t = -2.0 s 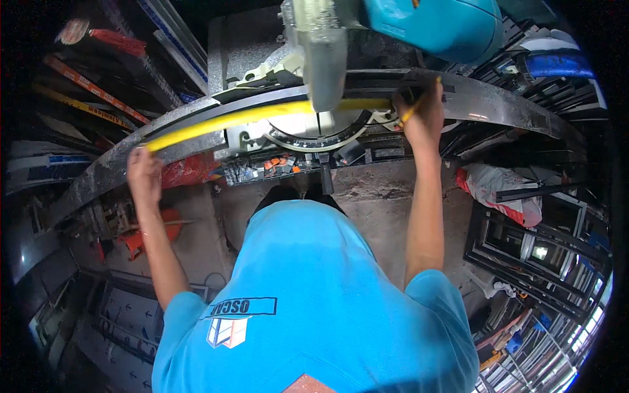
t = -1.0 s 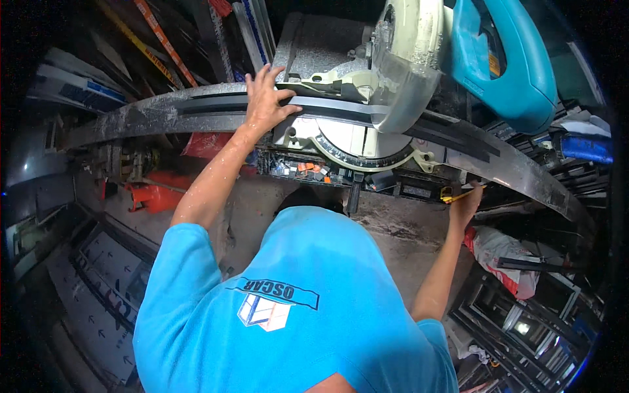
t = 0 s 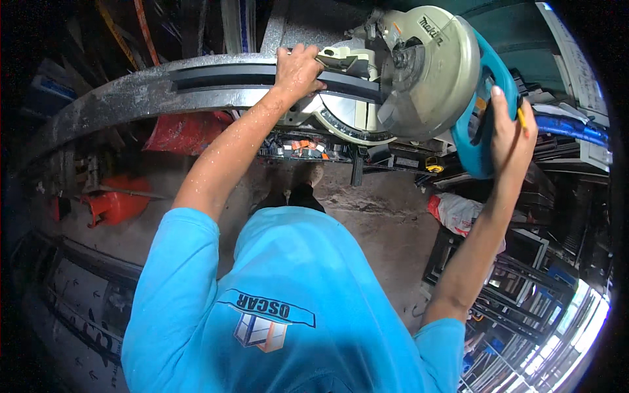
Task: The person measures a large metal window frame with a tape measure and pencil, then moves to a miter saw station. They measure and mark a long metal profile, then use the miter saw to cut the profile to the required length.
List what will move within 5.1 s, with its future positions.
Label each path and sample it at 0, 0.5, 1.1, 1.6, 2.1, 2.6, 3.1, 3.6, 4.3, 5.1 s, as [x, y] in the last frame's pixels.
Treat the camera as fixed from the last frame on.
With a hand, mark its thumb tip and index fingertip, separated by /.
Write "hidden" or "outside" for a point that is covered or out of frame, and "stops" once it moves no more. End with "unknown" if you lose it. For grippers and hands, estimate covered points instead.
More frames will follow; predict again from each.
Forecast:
yellow pencil: [521, 117] [509, 143] [507, 143] [547, 122] [526, 143] [522, 146] [512, 153] [472, 161] [452, 158] hidden
miter saw head with teal handle: [447, 81] [442, 92] [442, 91] [448, 83] [443, 91] [441, 92] [437, 95] [431, 105] [430, 100] [466, 81]
black metal profile: [329, 81] [330, 81] [330, 82] [334, 81] [334, 81] [333, 81] [333, 81] [332, 78] [333, 76] [282, 67]
right hand: [498, 89]/[500, 100] [491, 106]/[490, 109] [492, 106]/[490, 109] [525, 83]/[492, 101] [515, 105]/[481, 117] [514, 108]/[479, 118] [505, 115]/[474, 122] [480, 130]/[456, 131] [462, 134]/[444, 133] [527, 67]/[499, 76]

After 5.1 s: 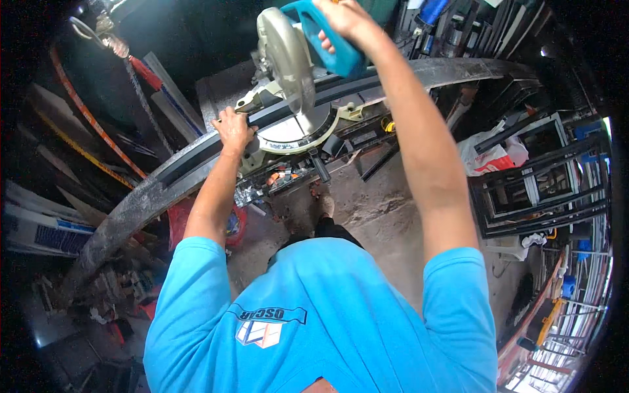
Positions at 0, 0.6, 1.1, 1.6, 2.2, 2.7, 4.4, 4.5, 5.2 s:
yellow tape measure: [388, 125] [388, 125] [388, 125] [388, 125] hidden hidden [326, 121] [329, 115] [309, 100]
yellow pencil: hidden hidden hidden [348, 125] [315, 118] hidden [337, 126] [337, 119] [314, 104]
miter saw head with teal handle: [307, 47] [288, 29] stops
black metal profile: [221, 138] [186, 189] [131, 212] [129, 219] stops
black metal profile with orange side: [346, 89] [355, 87] [372, 95] [289, 129] [263, 135] [267, 125] [238, 138] stops
left hand: [253, 129]/[244, 120] [191, 193]/[190, 178] [134, 217]/[137, 209] [177, 189]/[174, 175] [259, 141]/[261, 130] [241, 133]/[243, 129] [220, 148]/[222, 152] [200, 152]/[201, 154] [169, 168]/[171, 173]
right hand: outside/[319, 21] [383, 51]/[378, 61] [397, 79]/[393, 72] [345, 111]/[336, 100] [306, 107]/[291, 101] [342, 99]/[337, 86] [322, 135]/[328, 118] [324, 128]/[330, 112] [309, 108]/[304, 85]

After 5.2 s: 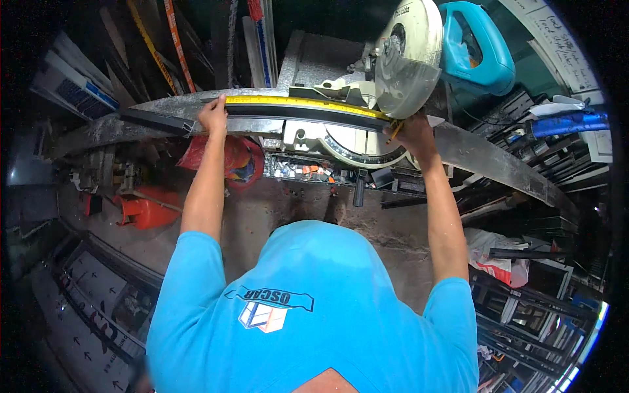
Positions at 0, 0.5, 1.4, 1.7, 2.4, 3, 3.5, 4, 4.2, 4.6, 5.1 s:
yellow tape measure: [395, 125] [404, 123] [415, 126] [419, 133] [427, 183] [431, 185] [437, 190] stops
yellow pencil: [396, 131] [407, 129] [419, 130] [420, 139] [423, 185] [430, 188] [409, 235] [383, 284] [388, 291] [350, 322] [324, 325]
black metal profile with orange side: [305, 113] [305, 113] [305, 113] [305, 113] [308, 108] [317, 135] [357, 160] [381, 195] [398, 222] [403, 265] [399, 254]
left hand: [223, 94]/[223, 99] [225, 97]/[220, 100] [220, 97]/[214, 100] [225, 86]/[219, 88] [286, 114]/[283, 94] [285, 124]/[286, 112] [335, 154]/[332, 150] [374, 206]/[377, 189] [382, 231]/[383, 220] [394, 267]/[394, 260] [392, 267]/[392, 260]
right hand: [389, 131]/[398, 107] [397, 132]/[409, 110] [408, 135]/[423, 117] [408, 143]/[423, 125] [425, 185]/[439, 172] [428, 184]/[439, 180] [407, 229]/[409, 228] [383, 284]/[388, 281] [386, 291]/[387, 290] [349, 323]/[349, 322] [322, 325]/[320, 322]

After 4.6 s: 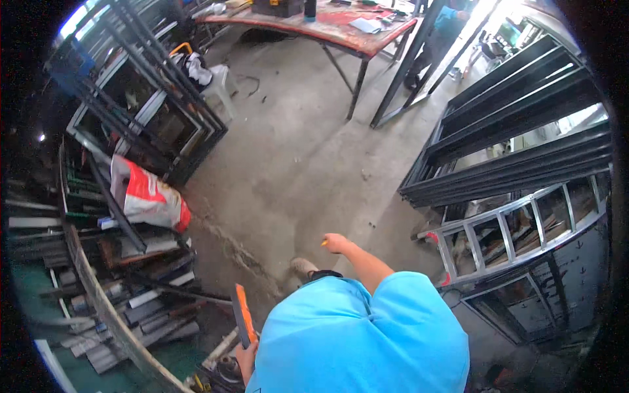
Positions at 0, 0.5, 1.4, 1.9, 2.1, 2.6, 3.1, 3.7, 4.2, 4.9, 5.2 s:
yellow pencil: [324, 243] [353, 249] [380, 241] hidden hidden hidden hidden hidden hidden hidden hidden
black metal profile with orange side: [245, 322] [245, 320] [245, 317] [259, 332] [254, 329] [244, 349] outside outside hidden hidden hidden
left hand: [256, 339]/[253, 340] [257, 314]/[254, 316] [245, 336]/[244, 337] [264, 343]/[265, 346] [263, 346]/[255, 346] [250, 369]/[251, 368] outside outside outside [344, 371]/[349, 372] [342, 384]/[348, 383]
right hand: [325, 244]/[325, 241] [355, 253]/[355, 254] [379, 242]/[382, 243] [372, 217]/[375, 219] [335, 264]/[339, 268] [311, 256]/[317, 257] [277, 270]/[281, 266] [277, 278]/[282, 274] [276, 318]/[278, 313] [288, 311]/[291, 305] [292, 314]/[290, 309]

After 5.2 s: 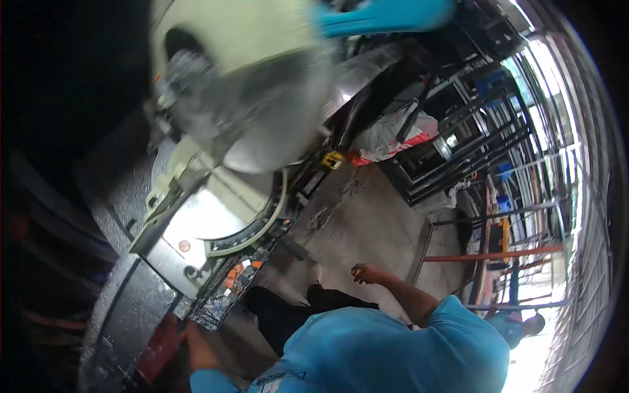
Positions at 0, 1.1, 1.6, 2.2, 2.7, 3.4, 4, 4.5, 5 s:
yellow pencil: hidden hidden hidden [419, 175] [423, 149] [428, 108] [413, 97] [403, 89] [369, 88]
long black metal profile: [415, 110] [415, 110] [415, 110] [423, 107] [426, 108] [418, 96] [404, 92] [373, 98] [317, 110]
left hand: [192, 313]/[186, 318] [528, 204]/[530, 206] [498, 153]/[496, 149] [391, 149]/[383, 139] [410, 153]/[399, 145] [375, 189]/[362, 180] [366, 201]/[348, 185] [358, 172]/[341, 161] [255, 220]/[230, 215]
right hand: [354, 276]/[352, 274] [383, 267]/[381, 269] [394, 239]/[391, 237] [419, 173]/[416, 171] [430, 98]/[423, 98] [423, 95]/[417, 91] [405, 85]/[400, 80] [387, 73]/[379, 70] [355, 81]/[348, 81]

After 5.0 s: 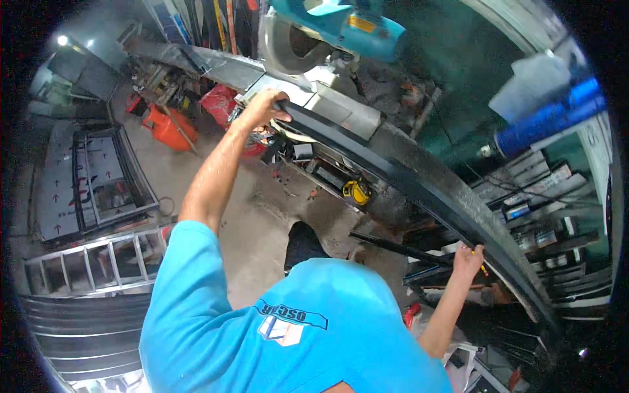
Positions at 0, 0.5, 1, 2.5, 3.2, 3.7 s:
yellow tape measure: [357, 192] [357, 192] [356, 195] [329, 107] [365, 122] [375, 123]
yellow pencil: [481, 264] [432, 238] [368, 207] [360, 140] hidden hidden
long black metal profile: [423, 192] [385, 143] [365, 153] [306, 117] [306, 117] [336, 128]
left hand: [287, 119]/[286, 100] [251, 72]/[255, 59] [242, 79]/[242, 70] [226, 63]/[227, 68] [230, 65]/[230, 70] [263, 89]/[271, 77]
right hand: [482, 243]/[479, 234] [434, 185]/[431, 175] [359, 198]/[381, 196] [346, 137]/[363, 125] [385, 148]/[400, 147] [406, 154]/[415, 153]

